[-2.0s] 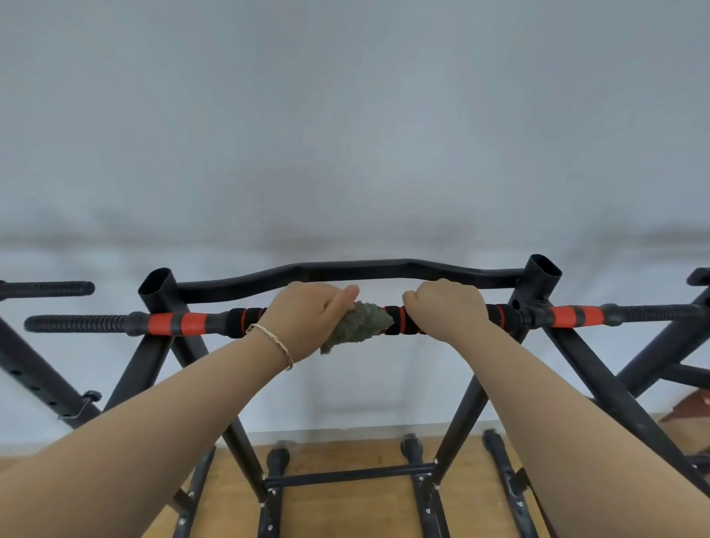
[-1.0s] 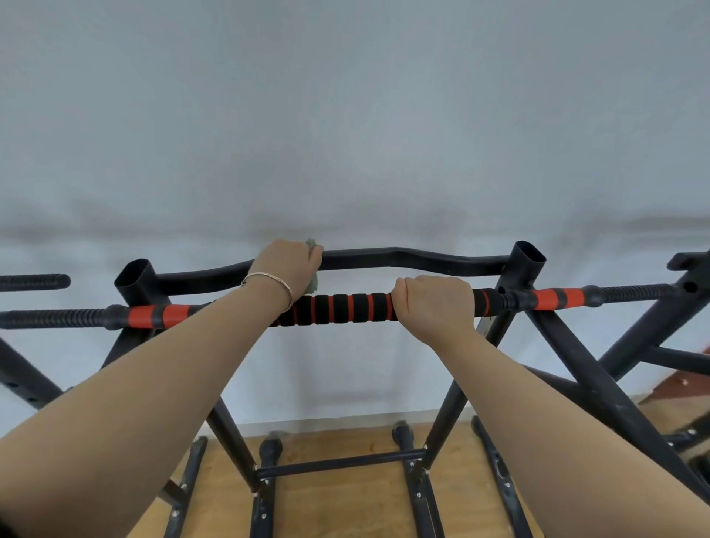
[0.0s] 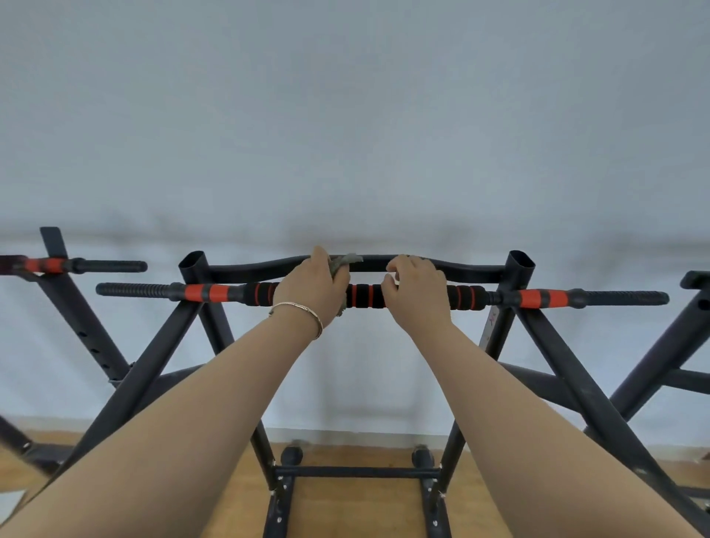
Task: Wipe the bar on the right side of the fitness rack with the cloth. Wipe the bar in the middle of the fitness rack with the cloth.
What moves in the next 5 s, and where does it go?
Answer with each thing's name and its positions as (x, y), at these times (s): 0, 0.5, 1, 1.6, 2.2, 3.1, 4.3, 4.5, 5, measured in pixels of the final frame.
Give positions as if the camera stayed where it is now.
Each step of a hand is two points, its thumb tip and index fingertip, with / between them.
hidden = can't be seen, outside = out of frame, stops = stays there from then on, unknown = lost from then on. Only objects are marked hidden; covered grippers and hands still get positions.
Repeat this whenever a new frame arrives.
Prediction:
green cleaning cloth: (342, 273) (403, 334) outside outside outside hidden outside outside outside
left hand: (340, 262)/(327, 272) (389, 307)/(395, 316) outside/(549, 523) outside outside outside outside outside outside
right hand: (392, 274)/(392, 272) (414, 358)/(409, 362) outside outside outside unknown

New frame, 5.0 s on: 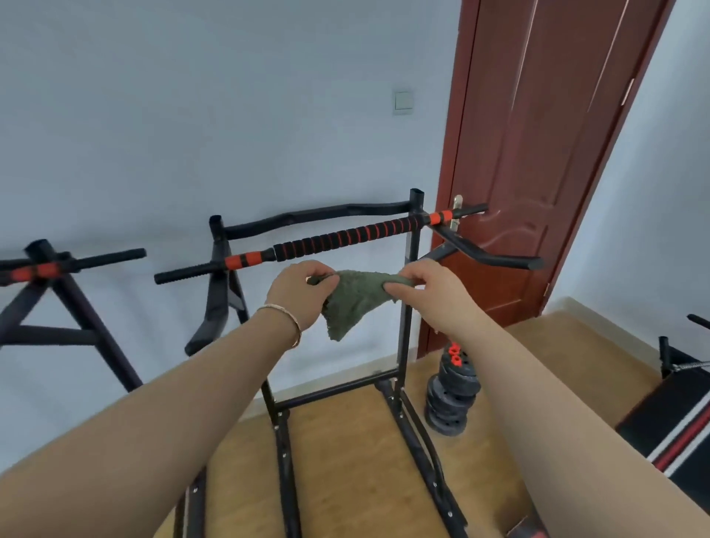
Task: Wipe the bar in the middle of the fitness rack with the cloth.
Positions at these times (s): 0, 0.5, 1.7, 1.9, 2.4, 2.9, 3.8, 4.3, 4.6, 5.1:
green cleaning cloth: (354, 300) (314, 263) (192, 275) (210, 286) (212, 288) (213, 286) (206, 286) (213, 285) (207, 288) (217, 276)
black and red barbell bar: (349, 236) (349, 236) (349, 236) (349, 236) (343, 237) (341, 235) (337, 231) (335, 228) stops
left hand: (335, 275)/(339, 278) (277, 217)/(282, 222) (148, 238)/(144, 241) (195, 253)/(184, 242) (215, 260)/(193, 270) (205, 257)/(192, 276) (199, 252)/(191, 270) (200, 258)/(191, 273) (199, 252)/(192, 269) (190, 283)/(192, 266)
right hand: (389, 283)/(395, 295) (327, 227)/(325, 226) (201, 236)/(214, 234) (206, 242)/(213, 244) (249, 257)/(235, 242) (229, 253)/(252, 267) (231, 249)/(259, 261) (230, 248)/(260, 264) (257, 261)/(263, 259) (241, 243)/(255, 249)

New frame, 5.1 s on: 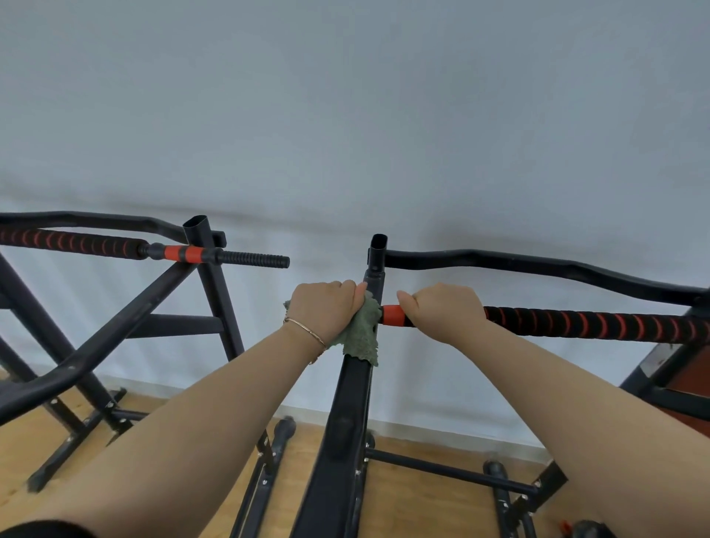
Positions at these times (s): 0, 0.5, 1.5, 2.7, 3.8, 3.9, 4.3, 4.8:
green cleaning cloth: (359, 329) (338, 324) (430, 299) (396, 326) (415, 334) (410, 334) (393, 326) (391, 321)
black and red barbell bar: (588, 325) (577, 320) (577, 320) (566, 315) (572, 316) (573, 317) (572, 316) (579, 321)
left hand: (324, 326)/(334, 307) (326, 318)/(317, 291) (382, 300)/(379, 278) (336, 315)/(342, 313) (347, 298)/(347, 307) (345, 295)/(344, 306) (360, 283)/(343, 309) (352, 295)/(342, 321)
right hand: (406, 295)/(422, 306) (358, 311)/(360, 302) (463, 244)/(460, 237) (387, 287)/(405, 304) (389, 279)/(403, 303) (396, 287)/(411, 305) (394, 297)/(402, 296) (400, 299)/(415, 316)

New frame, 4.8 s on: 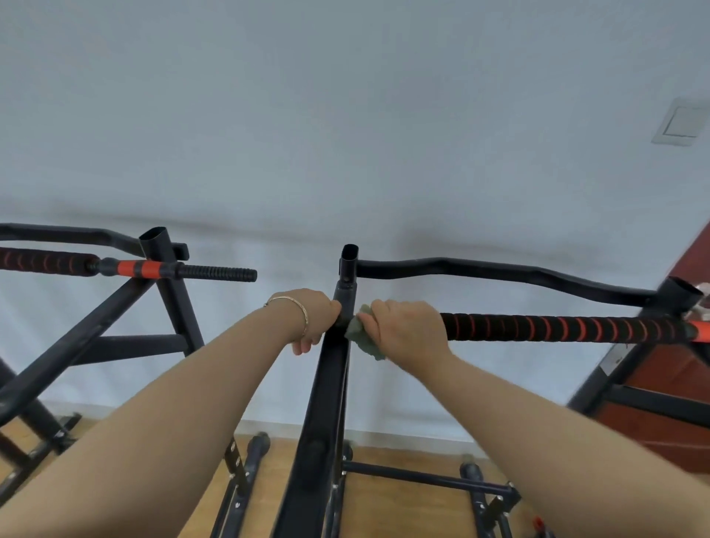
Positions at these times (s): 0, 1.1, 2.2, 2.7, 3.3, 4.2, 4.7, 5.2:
green cleaning cloth: (363, 334) (386, 338) (411, 339) (420, 342) (413, 346) (421, 328) (446, 339) (455, 344)
black and red barbell bar: (544, 328) (536, 326) (552, 330) (550, 331) (557, 338) (571, 341) (571, 341) (571, 335)
left hand: (322, 309)/(313, 336) (338, 316)/(344, 307) (355, 314)/(374, 303) (368, 313)/(374, 312) (360, 314)/(374, 303) (413, 309)/(409, 314) (437, 313)/(428, 284) (484, 338)/(455, 322)
right hand: (371, 311)/(387, 328) (391, 315)/(400, 320) (409, 321)/(415, 317) (411, 301)/(420, 321) (415, 323)/(421, 319) (441, 299)/(438, 301) (487, 303)/(481, 284) (497, 308)/(509, 335)

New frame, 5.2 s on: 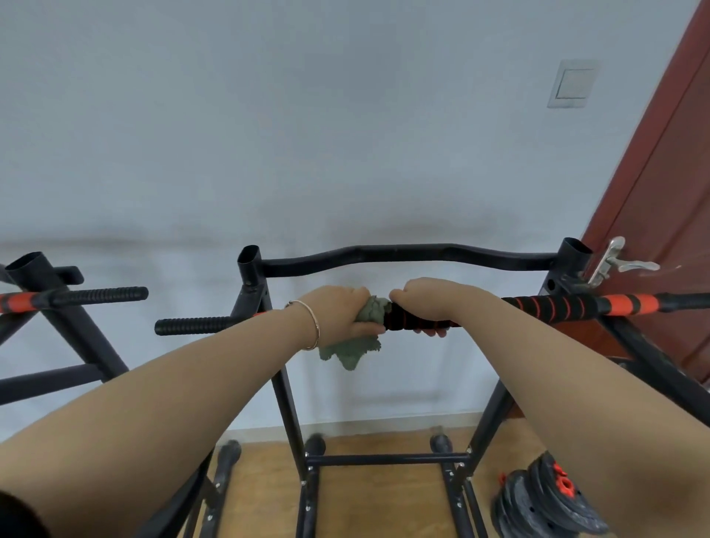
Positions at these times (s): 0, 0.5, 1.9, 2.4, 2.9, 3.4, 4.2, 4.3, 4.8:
green cleaning cloth: (356, 336) (359, 314) (370, 340) (378, 338) (375, 344) (363, 335) (385, 336) (382, 326) (379, 320)
left hand: (382, 326)/(357, 313) (390, 300)/(358, 266) (382, 301)/(369, 298) (378, 296)/(365, 308) (368, 310)/(367, 302) (368, 297)/(362, 304) (353, 301)/(359, 288) (361, 297)/(362, 291) (378, 279)/(367, 290)
right hand: (397, 293)/(412, 318) (401, 291)/(416, 315) (414, 295)/(429, 320) (409, 299)/(434, 334) (414, 297)/(442, 323) (424, 298)/(450, 320) (434, 308)/(443, 315) (424, 298)/(429, 303) (380, 335)/(403, 331)

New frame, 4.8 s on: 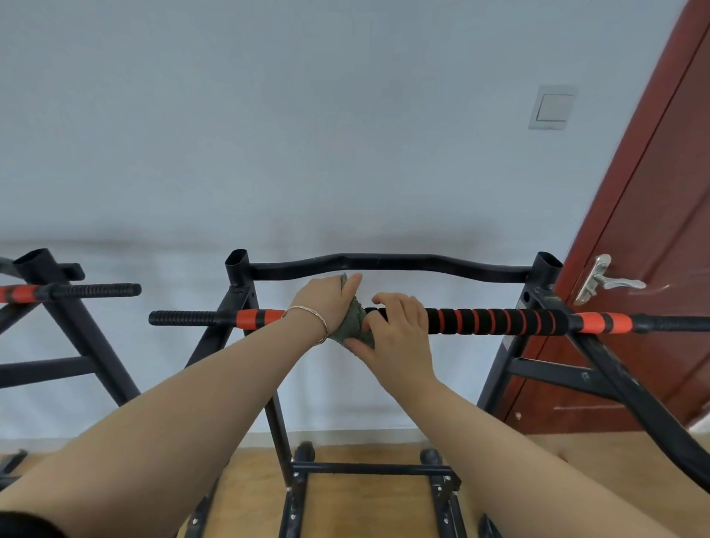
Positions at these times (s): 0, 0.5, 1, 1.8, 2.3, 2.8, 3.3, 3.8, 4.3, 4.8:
green cleaning cloth: (352, 322) (345, 319) (366, 299) (378, 321) (406, 328) (403, 332) (387, 321) (382, 320) (397, 318) (399, 311)
black and red barbell bar: (429, 321) (429, 321) (429, 321) (429, 321) (426, 322) (415, 323) (402, 316) stops
left hand: (352, 283)/(343, 294) (349, 311)/(343, 307) (361, 280)/(357, 269) (350, 276)/(337, 259) (413, 330)/(380, 317) (422, 321)/(388, 325) (395, 314)/(363, 311) (401, 294)/(374, 319) (405, 297)/(381, 319) (402, 294)/(383, 312)
right hand: (351, 336)/(373, 334) (378, 313)/(378, 315) (408, 275)/(403, 265) (396, 276)/(389, 270) (428, 292)/(454, 323) (436, 294)/(460, 318) (412, 290)/(435, 320) (433, 311)/(443, 319) (429, 293)/(454, 321) (425, 290)/(451, 319)

